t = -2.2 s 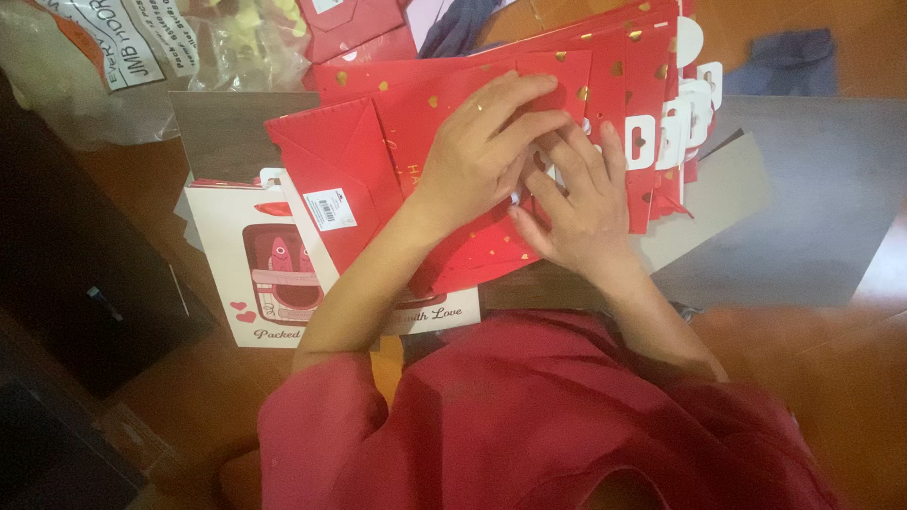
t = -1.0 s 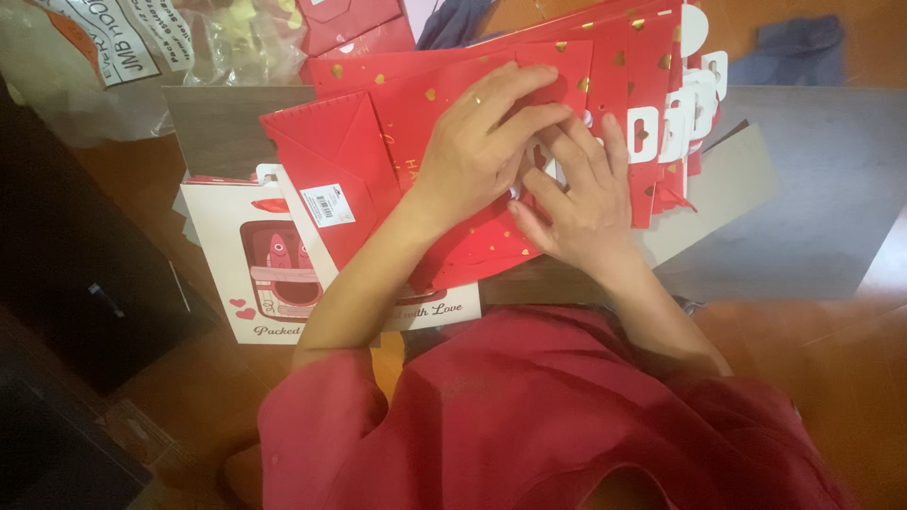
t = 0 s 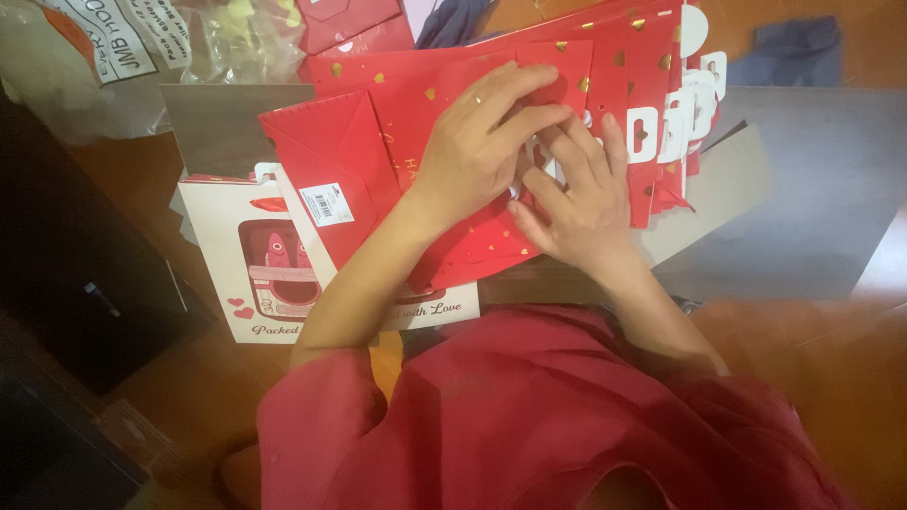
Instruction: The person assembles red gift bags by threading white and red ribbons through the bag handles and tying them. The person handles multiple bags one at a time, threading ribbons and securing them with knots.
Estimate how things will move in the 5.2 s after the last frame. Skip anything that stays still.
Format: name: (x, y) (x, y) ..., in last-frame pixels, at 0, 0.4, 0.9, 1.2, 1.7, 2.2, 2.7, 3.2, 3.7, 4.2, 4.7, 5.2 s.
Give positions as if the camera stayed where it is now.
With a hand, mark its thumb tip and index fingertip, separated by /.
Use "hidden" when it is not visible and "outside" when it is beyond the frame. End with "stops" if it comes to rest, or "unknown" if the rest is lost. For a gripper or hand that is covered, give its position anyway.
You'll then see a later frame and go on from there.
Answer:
red gift bag with gold hearts: (429, 164) (429, 163) (428, 145) (428, 135) (421, 142) (420, 144) (418, 119) (413, 122) stops
white satin ribbon: (547, 166) (547, 163) (524, 137) (558, 128) (628, 105) (534, 74) (483, 86) (486, 95) (481, 99) (473, 93) (448, 98) (432, 76)
left hand: (531, 132)/(552, 105) (530, 130)/(552, 102) (496, 119)/(528, 95) (534, 122)/(539, 87) (559, 175)/(518, 166) (542, 143)/(514, 141) (519, 124)/(511, 124) (508, 137)/(486, 141) (514, 135)/(505, 130) (505, 126)/(506, 95) (477, 105)/(495, 96) (459, 92)/(464, 64)
right hand: (515, 201)/(525, 167) (514, 201)/(524, 166) (536, 169)/(545, 163) (571, 125)/(578, 119) (685, 81)/(680, 81) (548, 181)/(558, 138) (566, 138)/(587, 96) (552, 155)/(562, 136) (555, 154)/(561, 130) (558, 146)/(572, 142) (550, 158)/(563, 159) (550, 139)/(562, 117)

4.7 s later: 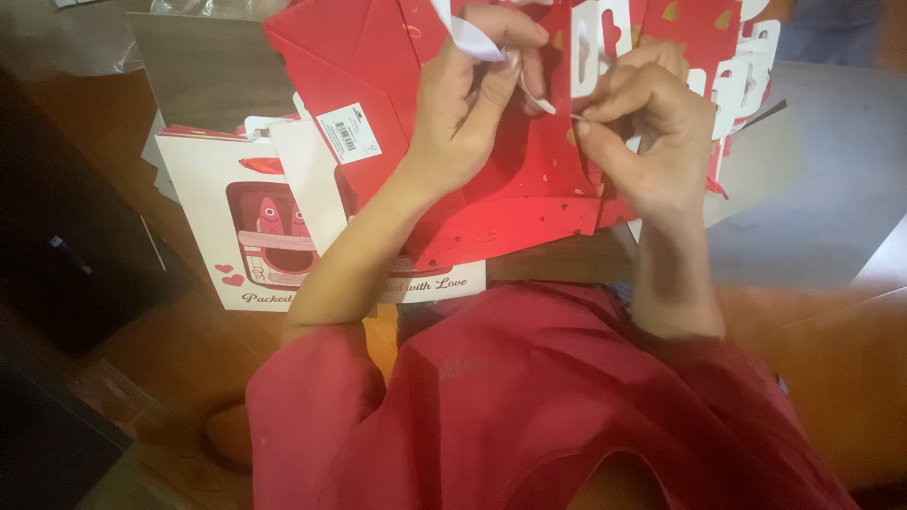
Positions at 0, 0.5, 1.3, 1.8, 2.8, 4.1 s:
red gift bag with gold hearts: (425, 74) (423, 71) (426, 69) (422, 70) (468, 72) (494, 45)
white satin ribbon: (478, 42) (458, 14) (467, 34) (512, 90) (607, 248) (556, 29)
left hand: (512, 53)/(533, 44) (489, 36)/(496, 2) (501, 36)/(498, 2) (478, 33)/(502, 48) (593, 243)/(605, 242) (583, 66)/(571, 56)
right hand: (581, 122)/(597, 124) (586, 99)/(603, 74) (597, 105)/(606, 64) (595, 130)/(564, 107) (599, 154)/(602, 130) (648, 35)/(643, 35)

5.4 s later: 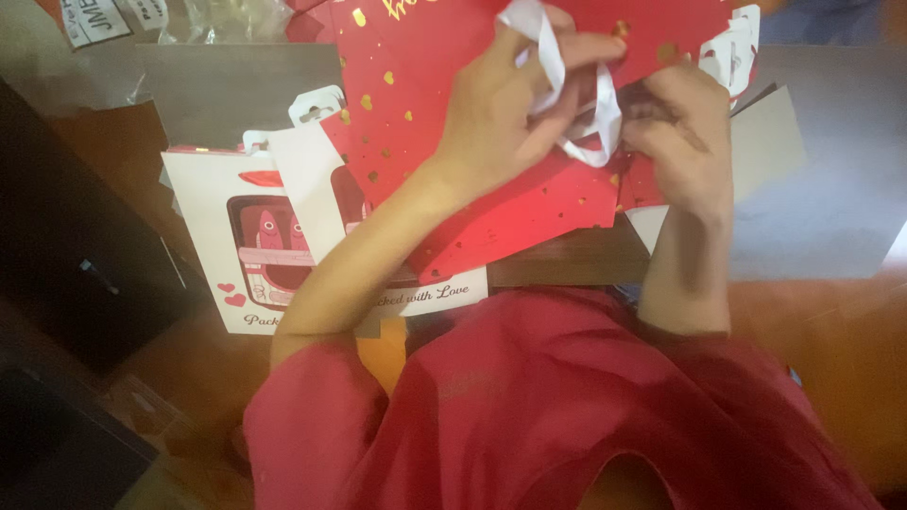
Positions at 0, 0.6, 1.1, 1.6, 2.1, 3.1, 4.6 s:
red gift bag with gold hearts: (489, 50) (489, 40) (487, 41) (486, 43) (487, 41) (486, 41) (510, 48)
white satin ribbon: (560, 78) (557, 94) (545, 88) (544, 89) (519, 68) (538, 58) (501, 34)
left hand: (576, 83)/(603, 48) (590, 88)/(592, 68) (579, 82)/(584, 65) (588, 86)/(591, 70) (545, 46)/(554, 43) (576, 88)/(561, 76) (519, 31)/(517, 52)
right hand: (633, 125)/(612, 91) (629, 78)/(629, 56) (629, 73)/(627, 79) (650, 72)/(645, 75) (628, 85)/(613, 69) (624, 90)/(648, 45) (619, 66)/(638, 30)

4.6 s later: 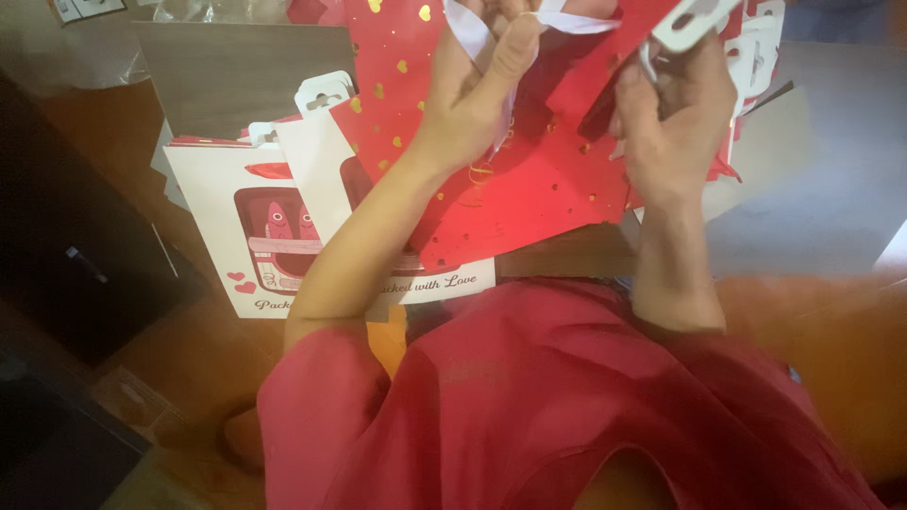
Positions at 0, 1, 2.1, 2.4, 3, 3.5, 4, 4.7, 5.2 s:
red gift bag with gold hearts: (517, 42) (502, 35) (504, 36) (519, 24) hidden hidden hidden hidden hidden
white satin ribbon: (510, 28) (526, 50) (520, 43) (533, 34) (544, 33) (554, 40) (597, 84) (491, 59) (532, 55)
red gift bag with gold hearts: (531, 184) (531, 184) (531, 184) (531, 184) (531, 184) (531, 184) (498, 99) (545, 98) (497, 70)
white satin ribbon: hidden hidden hidden hidden (629, 118) (629, 118) (626, 136) (596, 118) (566, 96)
left hand: (529, 26)/(525, 46) (590, 67)/(590, 36) (574, 51)/(579, 39) (564, 33)/(569, 23) (574, 52)/(580, 46) (560, 86)/(590, 80) (580, 135)/(611, 109) (539, 73)/(553, 68) (592, 72)/(586, 14)
right hand: (628, 63)/(649, 26) (623, 69)/(654, 50) (621, 59)/(624, 36) (634, 42)/(651, 42) (761, 11)/(773, 2) (728, 32)/(719, 17) (687, 127)/(674, 108) (658, 86)/(681, 95) (621, 61)/(639, 71)

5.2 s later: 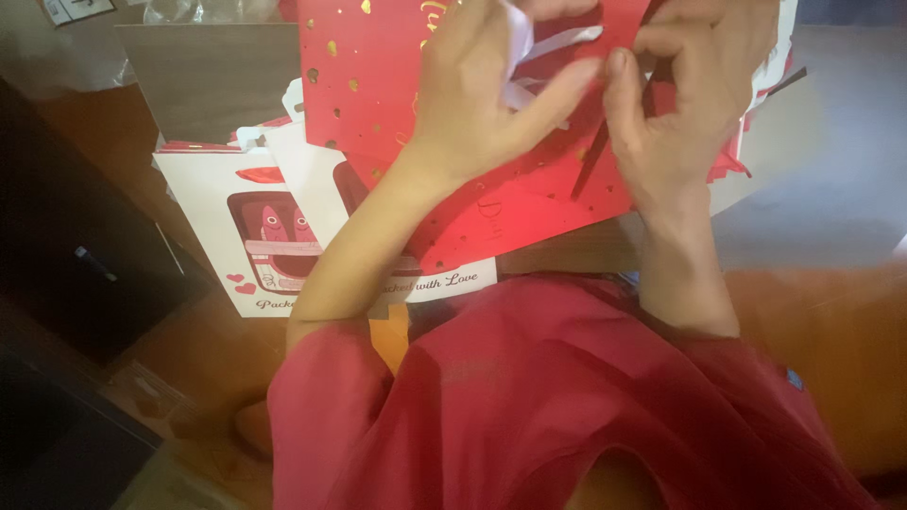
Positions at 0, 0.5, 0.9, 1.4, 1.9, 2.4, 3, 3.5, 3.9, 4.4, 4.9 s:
white satin ribbon: (517, 50) (528, 52) (529, 52) (530, 52) (530, 46) (532, 47) (533, 50) (525, 47) (587, 61) (520, 51) (543, 52)
white satin ribbon: (553, 92) (550, 136) (551, 138) (551, 138) (553, 137) (553, 132) (553, 132) (552, 129) (558, 96) (567, 46) (574, 42)
left hand: (581, 65)/(572, 4) (582, 49)/(577, 39) (586, 51)/(582, 36) (585, 54)/(581, 37) (572, 44)/(571, 34) (567, 38)/(561, 31) (571, 51)/(574, 34) (549, 37)/(555, 1) (576, 136)/(588, 70) (575, 66)/(548, 64) (549, 91)/(527, 85)
right hand: (615, 50)/(633, 60) (623, 70)/(624, 46) (617, 63)/(622, 53) (626, 58)/(648, 50) (627, 51)/(655, 35) (623, 59)/(620, 53) (628, 51)/(623, 51) (641, 57)/(630, 41) (643, 35)/(650, 51) (622, 98)/(611, 69) (602, 95)/(603, 83)

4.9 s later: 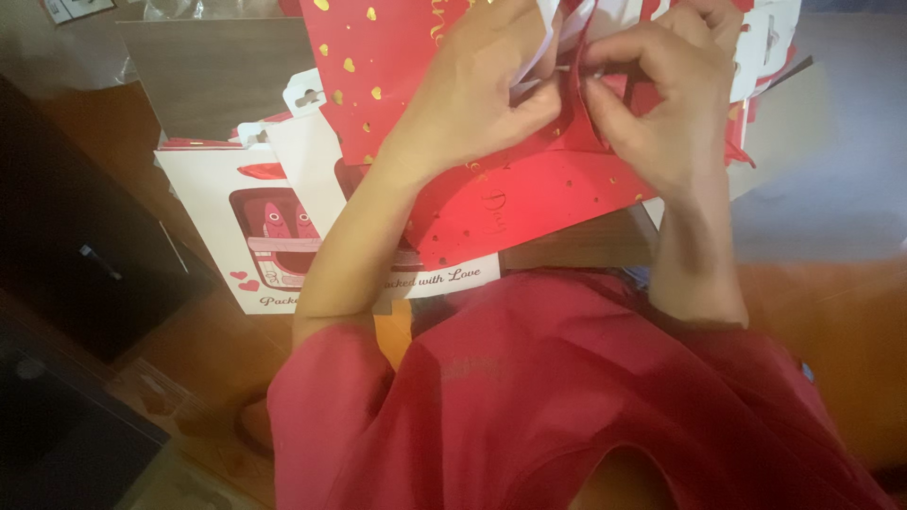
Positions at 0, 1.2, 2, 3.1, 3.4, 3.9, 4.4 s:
white satin ribbon: (539, 42) (523, 54) (509, 47) (515, 162) (501, 229) outside (547, 79)
red gift bag with gold hearts: (451, 57) (447, 62) (449, 62) (822, 31) (505, 41) outside (476, 26)
left hand: (546, 83)/(523, 76) (558, 80)/(533, 76) (522, 73)/(510, 60) (579, 199)/(549, 198) (594, 183)/(616, 187) (620, 37)/outside (555, 170)/(544, 160)
right hand: (600, 86)/(601, 73) (613, 82)/(620, 74) (609, 79)/(611, 71) outside (820, 29)/outside outside outside

